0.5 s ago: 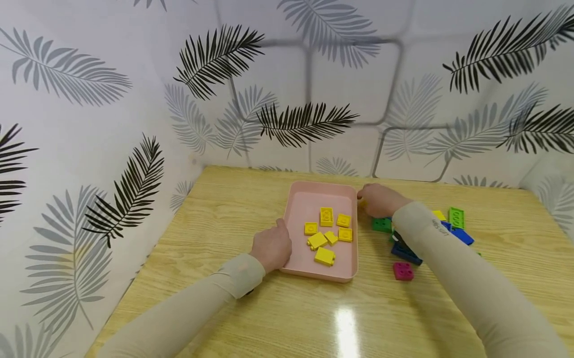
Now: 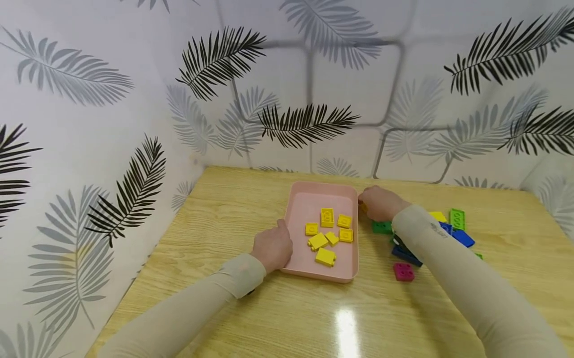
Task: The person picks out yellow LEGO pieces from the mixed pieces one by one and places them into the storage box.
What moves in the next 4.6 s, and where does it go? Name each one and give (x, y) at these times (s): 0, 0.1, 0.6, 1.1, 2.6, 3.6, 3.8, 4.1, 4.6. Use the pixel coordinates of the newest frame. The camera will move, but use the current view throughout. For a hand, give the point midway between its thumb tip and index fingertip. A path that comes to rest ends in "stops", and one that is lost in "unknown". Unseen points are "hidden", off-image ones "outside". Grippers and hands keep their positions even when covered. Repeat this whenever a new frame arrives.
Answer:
yellow square LEGO brick: (363, 207) (364, 207) (365, 202) (352, 220) (344, 255) stops
right hand: (358, 206) (358, 205) (357, 203) (344, 222) (363, 228) (395, 226) (393, 227) stops

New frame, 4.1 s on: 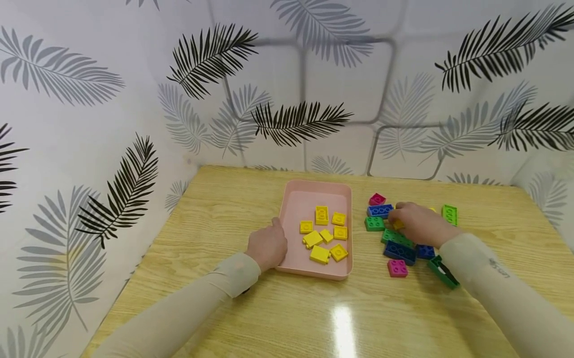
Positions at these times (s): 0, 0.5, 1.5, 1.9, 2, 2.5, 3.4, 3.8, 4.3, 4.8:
small yellow LEGO brick: (398, 225) (395, 226) (350, 219) (330, 225) (328, 226) stops
right hand: (385, 225) (383, 226) (344, 220) (323, 226) (321, 227) (319, 225) (333, 218) (370, 208) (386, 206) (388, 211)

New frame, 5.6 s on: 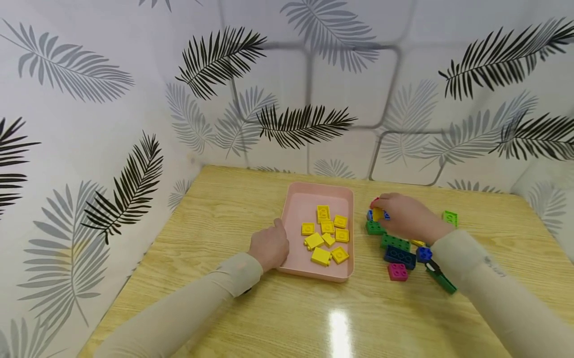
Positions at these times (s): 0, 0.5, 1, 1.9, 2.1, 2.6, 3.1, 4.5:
small yellow LEGO brick: (378, 214) (342, 231) (326, 256) (332, 270) stops
small yellow LEGO brick: (410, 222) (410, 222) (410, 222) (410, 222) (410, 222) (411, 223) (411, 223) (383, 223)
right hand: (370, 213) (337, 230) (318, 257) (329, 257) (344, 245) (387, 227) (397, 222) (374, 224)

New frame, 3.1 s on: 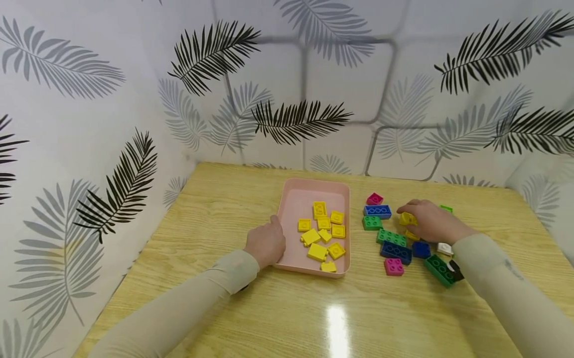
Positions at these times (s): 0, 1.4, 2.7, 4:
small yellow LEGO brick: (407, 219) (379, 219) (312, 261) (310, 264)
right hand: (393, 218) (370, 220) (311, 257) (384, 229)

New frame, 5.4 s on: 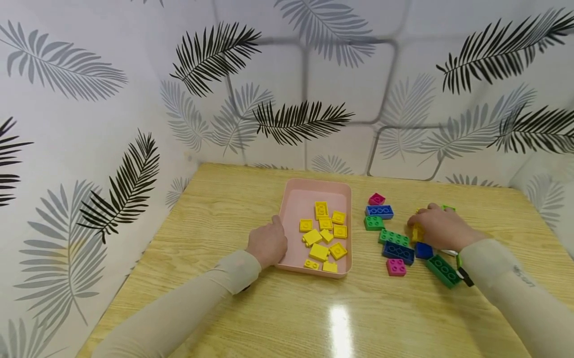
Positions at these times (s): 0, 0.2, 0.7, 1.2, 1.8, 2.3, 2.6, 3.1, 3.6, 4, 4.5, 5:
yellow square LEGO brick: (416, 231) (417, 231) (412, 224) (373, 222) (328, 238) (305, 246) (301, 249) (297, 251) stops
right hand: (405, 229) (405, 228) (397, 223) (364, 222) (324, 238) (301, 246) (296, 248) (307, 244) (349, 227) (382, 227) (394, 231) (396, 233)

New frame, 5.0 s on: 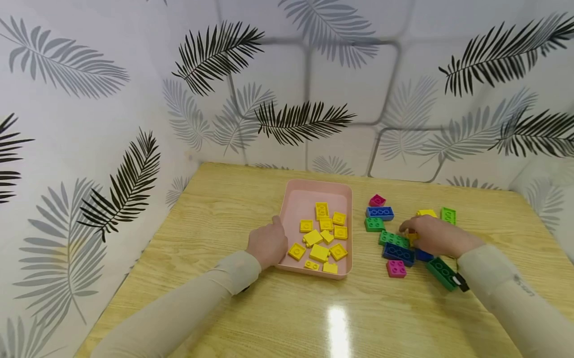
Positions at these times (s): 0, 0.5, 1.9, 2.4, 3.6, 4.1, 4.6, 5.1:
yellow square LEGO brick: (411, 238) (411, 239) (345, 200) (336, 201) (340, 207) stops
yellow LEGO brick: (427, 213) (427, 213) (427, 213) (427, 213) hidden hidden (420, 213) (412, 207)
right hand: (396, 234) (395, 237) (335, 200) (328, 203) (376, 204) (401, 209) (406, 213) (399, 207)

